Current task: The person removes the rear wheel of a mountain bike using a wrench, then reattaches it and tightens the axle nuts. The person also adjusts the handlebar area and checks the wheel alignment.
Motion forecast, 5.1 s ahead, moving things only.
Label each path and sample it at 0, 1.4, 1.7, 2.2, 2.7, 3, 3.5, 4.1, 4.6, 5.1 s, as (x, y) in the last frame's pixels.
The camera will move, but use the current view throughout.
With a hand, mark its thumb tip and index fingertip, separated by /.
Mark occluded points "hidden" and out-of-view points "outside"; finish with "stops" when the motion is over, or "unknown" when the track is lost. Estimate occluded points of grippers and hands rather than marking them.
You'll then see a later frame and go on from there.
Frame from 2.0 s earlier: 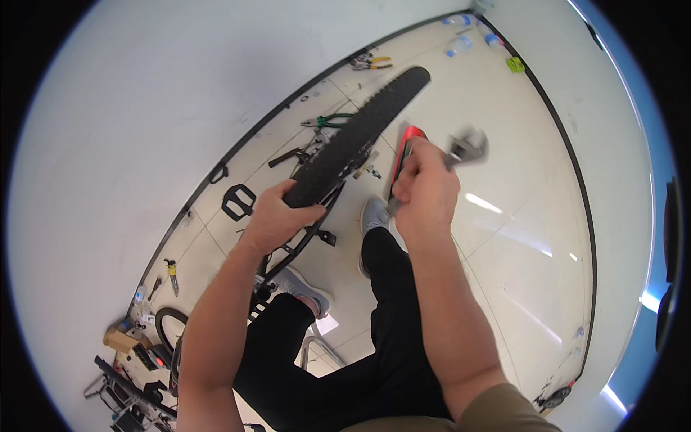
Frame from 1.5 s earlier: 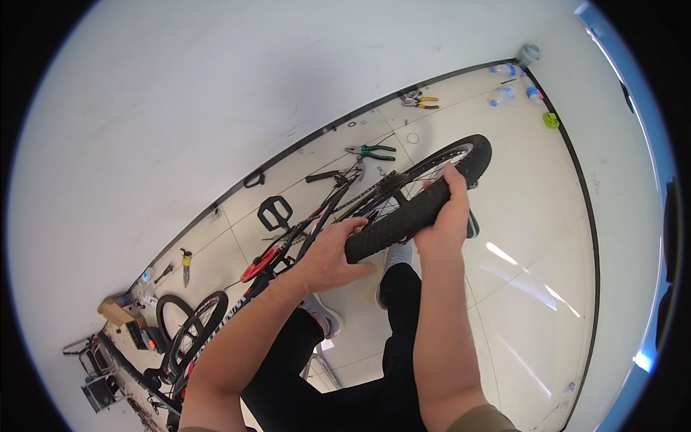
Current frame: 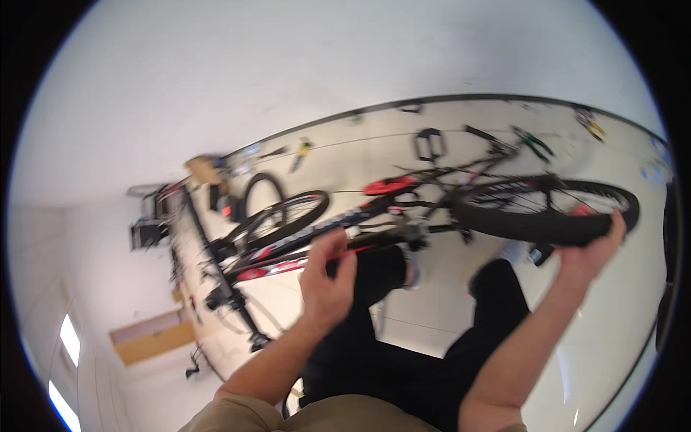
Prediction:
black and red mountain bike: (351, 225) (365, 223) (365, 237) (380, 251) (346, 235) (342, 233) (364, 231) (368, 228) (340, 222) (328, 202)
bicycle rear wheel with knobby tire: (545, 207) (545, 209) (547, 227) (547, 224) (546, 219) (544, 213) (547, 212) (548, 211) (544, 209) (541, 185)
adjustable wrench: hidden hidden (579, 254) (574, 256) (577, 246) (582, 229) (577, 232) (576, 228) (578, 228) (567, 255)
left hand: (350, 254)/(343, 233) (197, 285)/(208, 298) (193, 270)/(204, 282) (191, 265)/(203, 275) (191, 264)/(201, 267) (201, 272)/(212, 281) (203, 268)/(217, 270) (198, 268)/(210, 271) (205, 271)/(212, 273) (220, 270)/(222, 272)
right hand: (612, 208)/(603, 209) (612, 222)/(596, 211) (614, 237)/(600, 225) (619, 242)/(599, 235) (627, 234)/(601, 243) (624, 217)/(599, 218) (621, 217)/(599, 219) (618, 219)/(599, 215) (619, 221)/(598, 213) (577, 237)/(576, 235)

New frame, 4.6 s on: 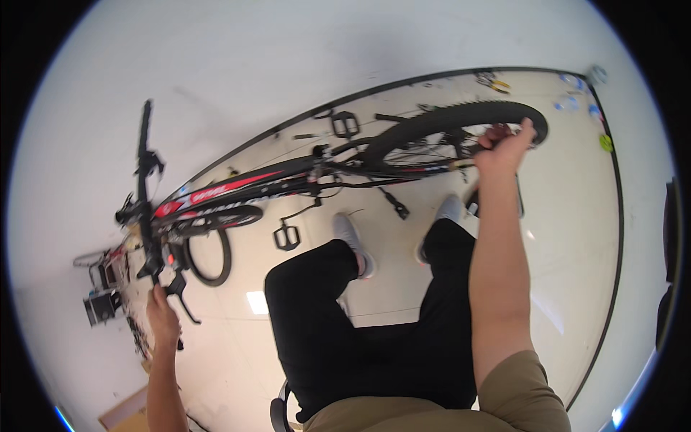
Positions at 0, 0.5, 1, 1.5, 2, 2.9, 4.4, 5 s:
black and red mountain bike: (270, 178) (259, 188) (259, 189) (231, 209) (246, 195) (242, 199) (248, 202) (251, 190)
bicycle rear wheel with knobby tire: (453, 140) (447, 126) stops
adjustable wrench: (491, 143) (494, 176) (467, 218) (435, 237) (423, 242) (420, 238) (415, 240) (415, 228)
left hand: (155, 287)/(163, 293) (169, 280)/(172, 288) (173, 273)/(176, 279) (182, 259)/(184, 265) (177, 262)/(179, 267) (176, 284)/(174, 272) (181, 307)/(187, 302) (182, 319)/(190, 318)
right hand: (525, 120)/(503, 123) (497, 156)/(495, 155) (464, 204)/(465, 190) (420, 229)/(424, 230) (409, 234)/(407, 232) (408, 230)/(407, 218) (406, 234)/(406, 219) (400, 218)/(403, 217)

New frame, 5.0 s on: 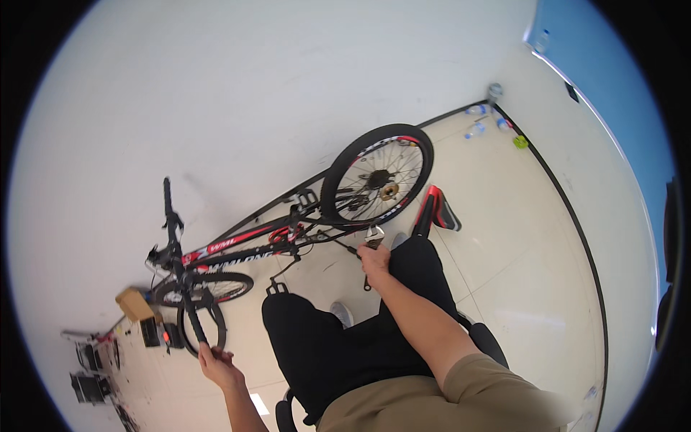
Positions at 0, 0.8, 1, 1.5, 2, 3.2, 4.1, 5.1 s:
black and red mountain bike: (254, 240) (251, 234) (253, 236) (256, 236) (244, 244) (248, 248) (258, 245) (271, 239)
bicycle rear wheel with knobby tire: (378, 178) (377, 179) (377, 180) (387, 192) (384, 197) (387, 209) (387, 215) (396, 226)
adjustable wrench: (371, 253) (379, 140) (377, 141) (397, 162) (405, 167) (406, 188) (409, 197) (409, 222)
left hand: (200, 344)/(207, 345) (208, 357)/(215, 360) (209, 358)/(217, 361) (196, 357)/(204, 358) (198, 356)/(203, 355) (195, 344)/(203, 345) (218, 338)/(215, 337) (385, 231)/(376, 210)
right hand: (359, 248)/(361, 248) (369, 148)/(367, 136) (366, 159)/(372, 141) (394, 176)/(387, 170) (401, 181)/(396, 174) (397, 204)/(398, 193) (400, 212)/(401, 201) (407, 228)/(398, 212)

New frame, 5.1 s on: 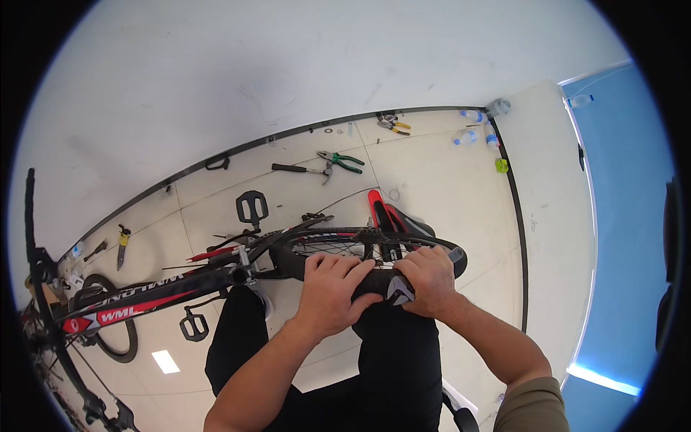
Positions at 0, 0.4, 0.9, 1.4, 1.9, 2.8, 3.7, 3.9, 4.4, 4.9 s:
black and red mountain bike: (189, 283) (181, 288) (182, 285) (185, 287) (186, 285) (180, 276) (171, 275) (168, 281) (188, 318) (184, 317)
bicycle rear wheel with knobby tire: (369, 257) (356, 249) (349, 247) (351, 245) (356, 243) (358, 249) (365, 248) (372, 252) (382, 256) (384, 246)
adjustable wrench: (410, 285) (413, 241) (371, 215) (375, 211) (372, 186) (419, 215) (403, 218) (398, 215) (398, 216) (406, 201)
left hand: (377, 298)/(371, 263) (378, 289)/(372, 259) (378, 286)/(374, 257) (377, 284)/(374, 254) (376, 281)/(371, 252) (364, 268)/(356, 235) (196, 388)/(179, 384) (128, 425)/(102, 420) (106, 381)/(101, 378) (114, 393)/(108, 391)
right hand: (402, 289)/(399, 269) (386, 255)/(399, 246) (359, 228)/(362, 220) (361, 228)/(365, 221) (372, 193)/(377, 191) (417, 216)/(415, 212) (407, 225)/(408, 220) (402, 222)/(406, 218) (397, 224)/(398, 219) (407, 207)/(408, 204)

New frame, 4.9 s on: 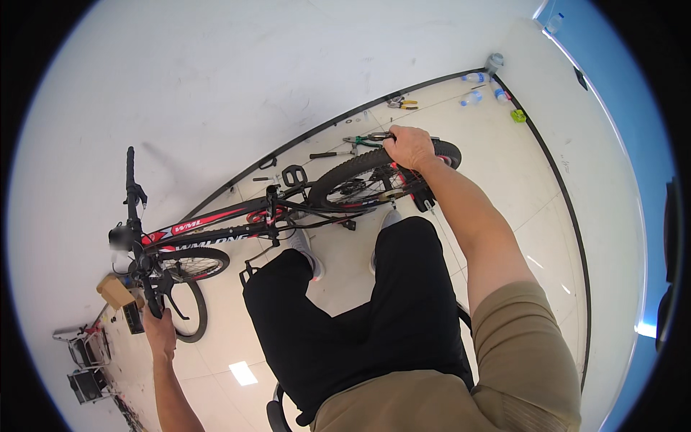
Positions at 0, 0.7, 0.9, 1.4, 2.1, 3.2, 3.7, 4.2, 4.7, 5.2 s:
black and red mountain bike: (229, 220) (234, 221) (229, 221) (223, 219) (218, 222) (222, 219) (232, 234) (235, 232) (228, 233) (236, 244)
bicycle rear wheel with knobby tire: (383, 176) (387, 183) (386, 185) (378, 186) (378, 174) (369, 168) (369, 164) (372, 165) (365, 161) (362, 165)
adjustable wrench: (389, 136) (386, 142) (396, 139) (401, 158) (402, 149) (390, 147) (389, 140) (393, 143) (397, 146) (392, 141)
left hand: (165, 311)/(160, 311) (164, 308)/(159, 306) (165, 306)/(158, 303) (171, 319)/(161, 312) (180, 339)/(173, 340) (181, 359)/(169, 350) (183, 309)/(174, 292) (269, 226)/(261, 210) (346, 195)/(335, 167) (352, 195)/(345, 172)
right hand: (389, 139)/(395, 140) (385, 145)/(391, 146) (389, 143)/(395, 143) (396, 160)/(399, 152) (400, 152)/(398, 146) (393, 147)/(390, 141) (390, 140)/(388, 137) (391, 144)/(390, 138) (396, 148)/(393, 143) (390, 144)/(389, 145)

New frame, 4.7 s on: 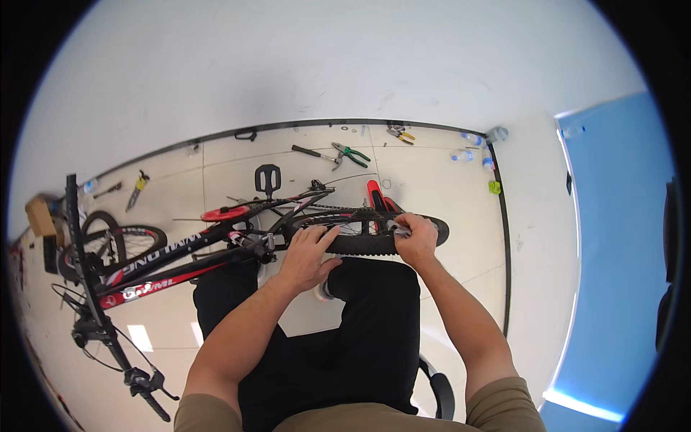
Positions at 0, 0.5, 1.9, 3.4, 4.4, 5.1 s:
bicycle rear wheel with knobby tire: (367, 232) (361, 231) (345, 228) (356, 220) (359, 220) (370, 224)
adjustable wrench: (402, 229) (398, 218) (345, 207) (403, 245) (377, 233) (383, 220)
left hand: (336, 262)/(337, 229) (340, 261)/(344, 236) (364, 266)/(360, 246) (363, 260)/(358, 240) (202, 422)/(191, 422) (173, 382)/(177, 385)
right hand: (400, 230)/(399, 223) (397, 222)/(393, 218) (345, 217)/(351, 216) (393, 265)/(401, 238) (379, 259)/(378, 237) (379, 250)/(381, 232)

